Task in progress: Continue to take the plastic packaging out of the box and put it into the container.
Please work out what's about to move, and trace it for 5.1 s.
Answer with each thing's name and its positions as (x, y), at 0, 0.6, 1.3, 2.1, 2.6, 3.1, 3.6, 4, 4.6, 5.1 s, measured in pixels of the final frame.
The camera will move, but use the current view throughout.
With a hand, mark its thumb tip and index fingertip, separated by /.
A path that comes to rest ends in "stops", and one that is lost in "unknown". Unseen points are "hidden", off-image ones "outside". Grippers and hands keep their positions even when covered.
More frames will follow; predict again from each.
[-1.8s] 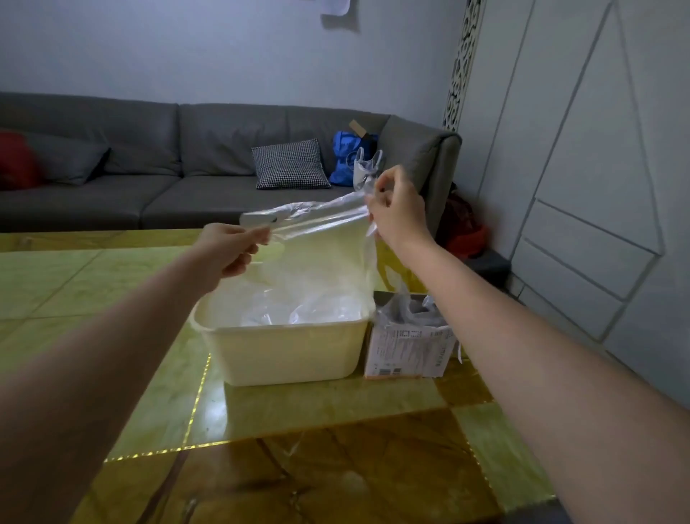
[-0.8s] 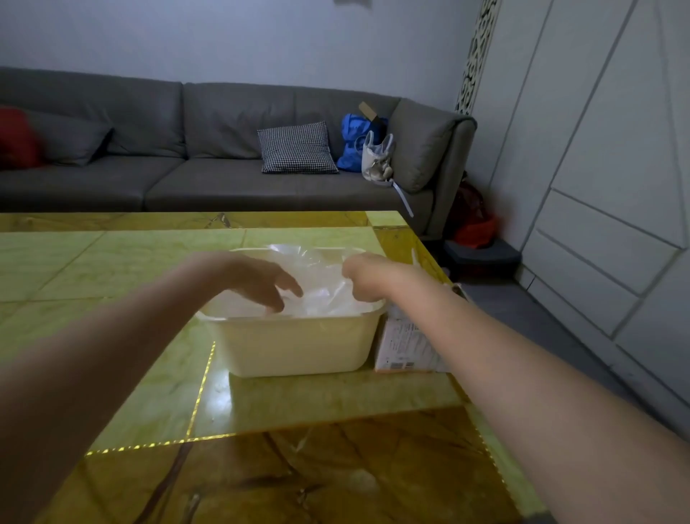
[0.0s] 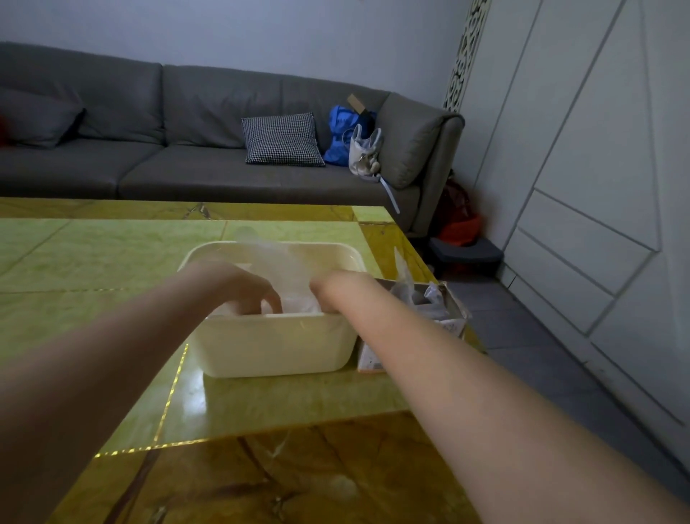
clear plastic glove: (412, 294) (412, 294) (400, 234) (408, 275) (384, 217) (299, 264) (301, 288) (303, 297) hidden hidden
left hand: (264, 315)/(278, 310) (359, 256)/(362, 251) (387, 236)/(381, 245) (377, 229)/(377, 244) (354, 223)/(356, 237) (251, 189)/(242, 186) (295, 307)/(308, 283) (278, 310)/(291, 290) (394, 279)/(400, 275) (395, 322)/(391, 314)
right hand: (326, 301)/(322, 301) (377, 247)/(394, 225) (438, 197)/(440, 210) (380, 225)/(358, 169) (386, 149)/(387, 168) (357, 244)/(347, 247) (314, 279)/(299, 266) (338, 300)/(335, 299) (422, 276)/(422, 278) (398, 308)/(402, 311)

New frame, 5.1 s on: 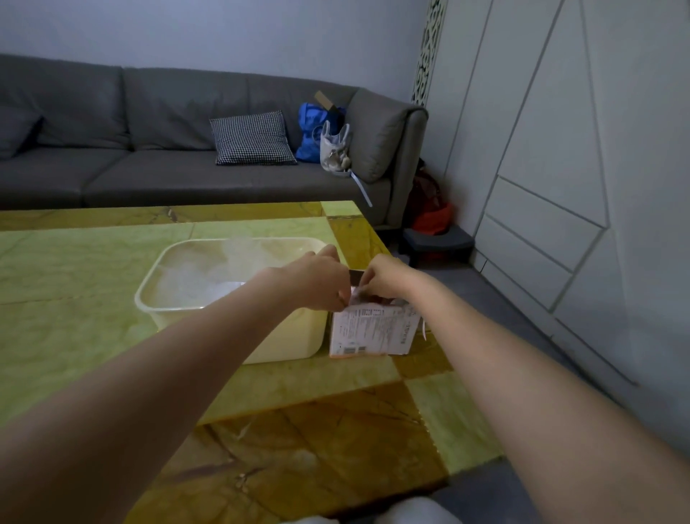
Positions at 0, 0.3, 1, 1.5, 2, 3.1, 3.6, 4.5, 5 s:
clear plastic glove: (364, 298) (369, 288) (346, 202) (335, 213) (336, 232) (284, 279) (255, 285) hidden hidden
clear plastic glove: hidden hidden hidden hidden hidden hidden hidden (358, 298) (372, 247)
left hand: (349, 305)/(346, 299) (347, 311)/(349, 304) (352, 219)/(349, 221) (307, 198)/(315, 209) (282, 205)/(293, 210) (262, 302)/(278, 265) (223, 297)/(229, 264) (353, 303)/(352, 296) (368, 237)/(345, 211)
right hand: (353, 293)/(359, 296) (378, 274)/(370, 286) (377, 183)/(358, 169) (359, 227)/(358, 220) (355, 236)/(362, 227) (311, 251)/(302, 219) (297, 292)/(292, 283) (354, 295)/(361, 296) (380, 206)/(372, 217)

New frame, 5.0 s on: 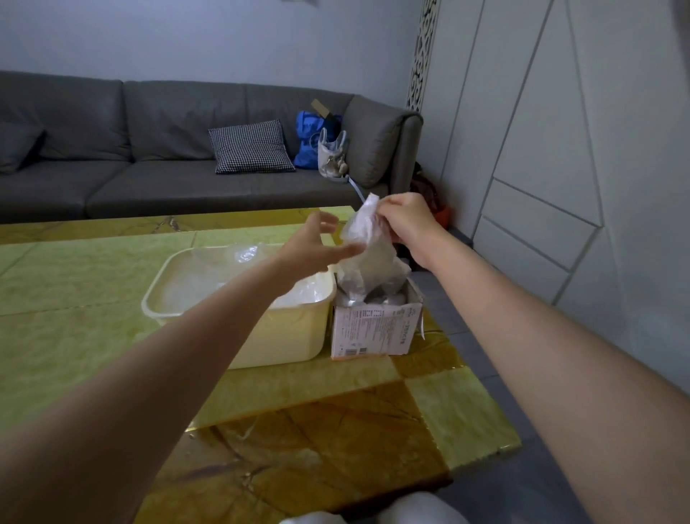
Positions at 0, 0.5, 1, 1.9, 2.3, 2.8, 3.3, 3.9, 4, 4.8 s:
clear plastic glove: (369, 251) (354, 253) (340, 253) (285, 226) (276, 280) (262, 291) hidden hidden hidden hidden
clear plastic glove: hidden hidden hidden hidden hidden hidden hidden hidden (361, 295) (353, 225)
left hand: (364, 242)/(342, 217) (330, 241)/(329, 254) (324, 218)/(331, 232) (240, 205)/(234, 222) (273, 293)/(279, 275) (239, 309)/(255, 278) (307, 247)/(312, 249) (344, 311)/(341, 307) (345, 310)/(347, 302) (333, 230)/(334, 235)
right hand: (375, 212)/(368, 222) (368, 208)/(377, 224) (331, 235)/(330, 240) (351, 177)/(340, 185) (312, 245)/(309, 238) (296, 299)/(292, 290) (336, 258)/(332, 255) (353, 299)/(360, 299) (362, 289)/(367, 295) (376, 203)/(362, 197)

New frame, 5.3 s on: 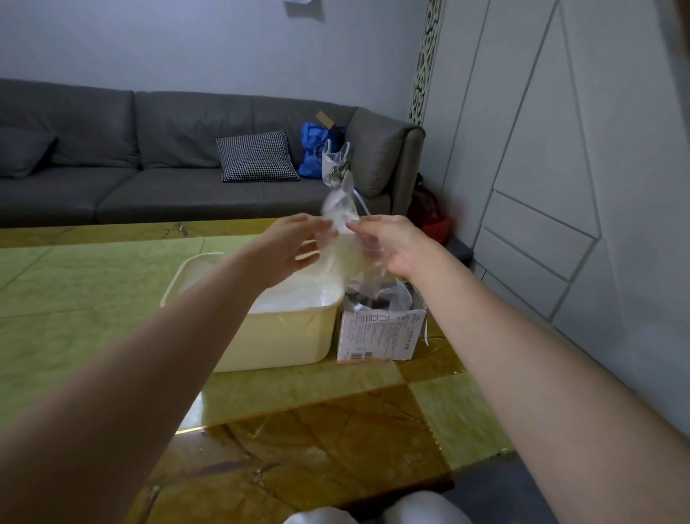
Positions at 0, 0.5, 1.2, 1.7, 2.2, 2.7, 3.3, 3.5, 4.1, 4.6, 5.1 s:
clear plastic glove: (347, 238) (277, 248) (273, 290) (265, 294) hidden hidden hidden hidden hidden hidden hidden
clear plastic glove: hidden hidden hidden hidden (380, 299) (359, 232) (331, 227) (329, 227) (288, 230) (284, 290) (277, 296)
left hand: (336, 227)/(338, 228) (197, 218)/(184, 221) (249, 317)/(271, 262) (232, 299)/(241, 281) (343, 282)/(350, 278) (360, 228)/(347, 221) (303, 230)/(309, 229) (276, 231)/(281, 235) (260, 214)/(253, 235) (260, 312)/(283, 268) (266, 305)/(273, 272)
right hand: (344, 230)/(352, 226) (331, 225)/(330, 222) (292, 307)/(276, 275) (308, 307)/(298, 292) (372, 297)/(393, 282) (351, 214)/(343, 217) (343, 225)/(348, 229) (405, 215)/(398, 212) (327, 177)/(313, 186) (317, 248)/(310, 239) (302, 304)/(297, 292)

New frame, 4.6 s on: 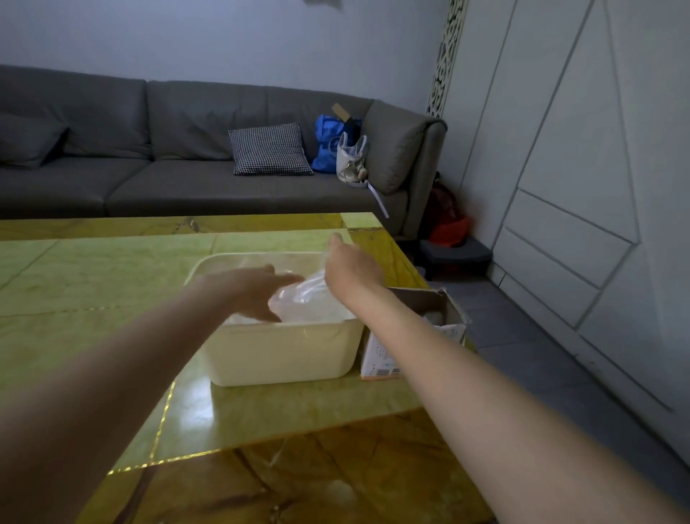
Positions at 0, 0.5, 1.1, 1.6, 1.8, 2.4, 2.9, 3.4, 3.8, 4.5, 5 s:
clear plastic glove: hidden hidden hidden (412, 281) (417, 265) (411, 249) (394, 249) (313, 236) (317, 291) hidden hidden
left hand: (278, 321)/(303, 272) (285, 313)/(292, 276) (387, 319)/(387, 314) (388, 320)/(385, 311) (399, 289)/(391, 273) (382, 240)/(386, 257) (360, 204)/(354, 210) (287, 225)/(282, 237) (294, 312)/(303, 291) (344, 261)/(353, 255) (388, 322)/(388, 317)
right hand: (343, 252)/(334, 241) (324, 313)/(318, 298) (389, 322)/(397, 312) (432, 241)/(423, 259) (425, 225)/(428, 233) (441, 210)/(446, 212) (401, 215)/(389, 236) (359, 207)/(350, 201) (349, 269)/(329, 242) (385, 260)/(383, 264) (388, 312)/(389, 315)

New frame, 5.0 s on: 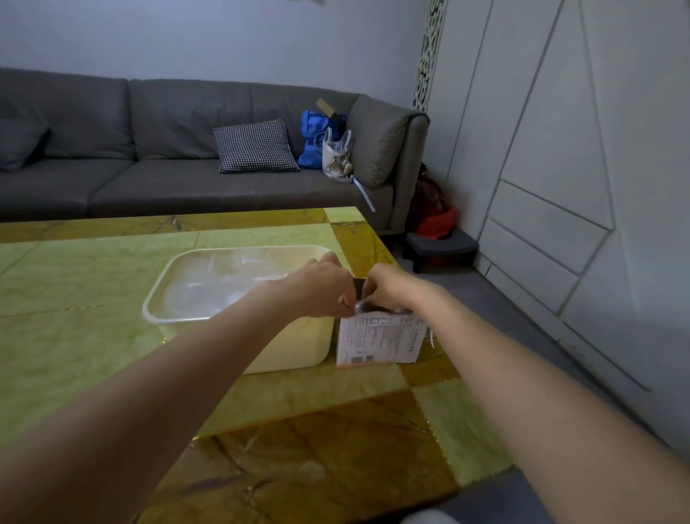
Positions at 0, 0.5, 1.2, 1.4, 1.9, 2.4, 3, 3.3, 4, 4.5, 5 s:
clear plastic glove: (367, 306) (378, 259) (361, 233) (358, 247) (286, 237) (281, 285) (257, 296) hidden hidden hidden hidden
clear plastic glove: hidden hidden hidden hidden hidden hidden hidden hidden (384, 288) (371, 233) (340, 222)
left hand: (357, 311)/(359, 306) (357, 248)/(347, 221) (333, 220)/(327, 232) (312, 225)/(307, 237) (208, 165)/(187, 144) (258, 313)/(273, 270) (253, 259)/(253, 258) (350, 283)/(355, 277) (356, 313)/(355, 304) (366, 237)/(364, 237) (328, 206)/(333, 220)
right hand: (360, 302)/(362, 304) (400, 225)/(390, 235) (384, 215)/(385, 214) (404, 221)/(402, 228) (335, 215)/(330, 227) (282, 235)/(284, 225) (302, 286)/(300, 268) (362, 293)/(372, 290) (390, 255)/(379, 265) (369, 177)/(357, 171) (346, 205)/(352, 214)

